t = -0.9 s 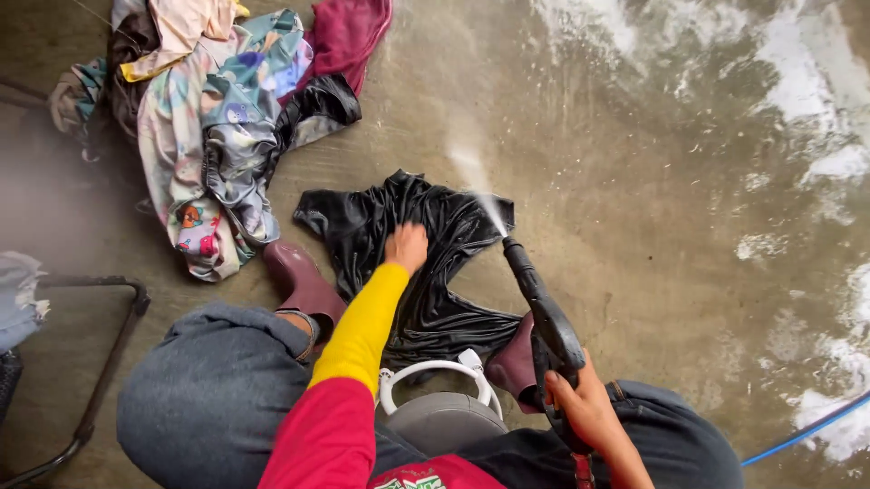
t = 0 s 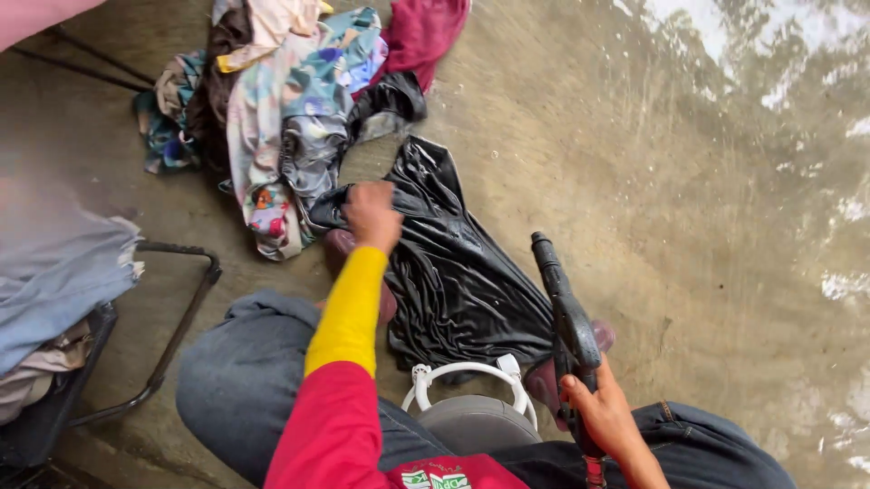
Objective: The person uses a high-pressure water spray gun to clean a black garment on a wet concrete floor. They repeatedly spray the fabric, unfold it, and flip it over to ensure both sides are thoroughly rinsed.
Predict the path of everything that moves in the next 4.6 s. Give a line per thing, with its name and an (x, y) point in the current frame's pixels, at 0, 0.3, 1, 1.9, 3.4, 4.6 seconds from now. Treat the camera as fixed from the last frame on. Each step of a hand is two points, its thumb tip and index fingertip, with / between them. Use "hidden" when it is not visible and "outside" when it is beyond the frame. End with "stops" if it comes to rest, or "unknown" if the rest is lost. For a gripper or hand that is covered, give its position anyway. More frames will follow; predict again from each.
black garment: (442, 265) (442, 266) (433, 271) (432, 267) (446, 295) (501, 259)
black pressure spray gun: (571, 326) (528, 335) (486, 352) (484, 328) (547, 339) (532, 365)
left hand: (392, 221)/(384, 191) (437, 294)/(441, 258) (395, 246)/(400, 227) (395, 251)/(408, 234) (401, 162)/(401, 168) (534, 72)/(482, 66)
right hand: (567, 378)/(579, 351) (526, 375)/(537, 356) (488, 397)/(502, 367) (482, 373)/(501, 340) (524, 337)/(548, 331) (517, 360)/(537, 356)

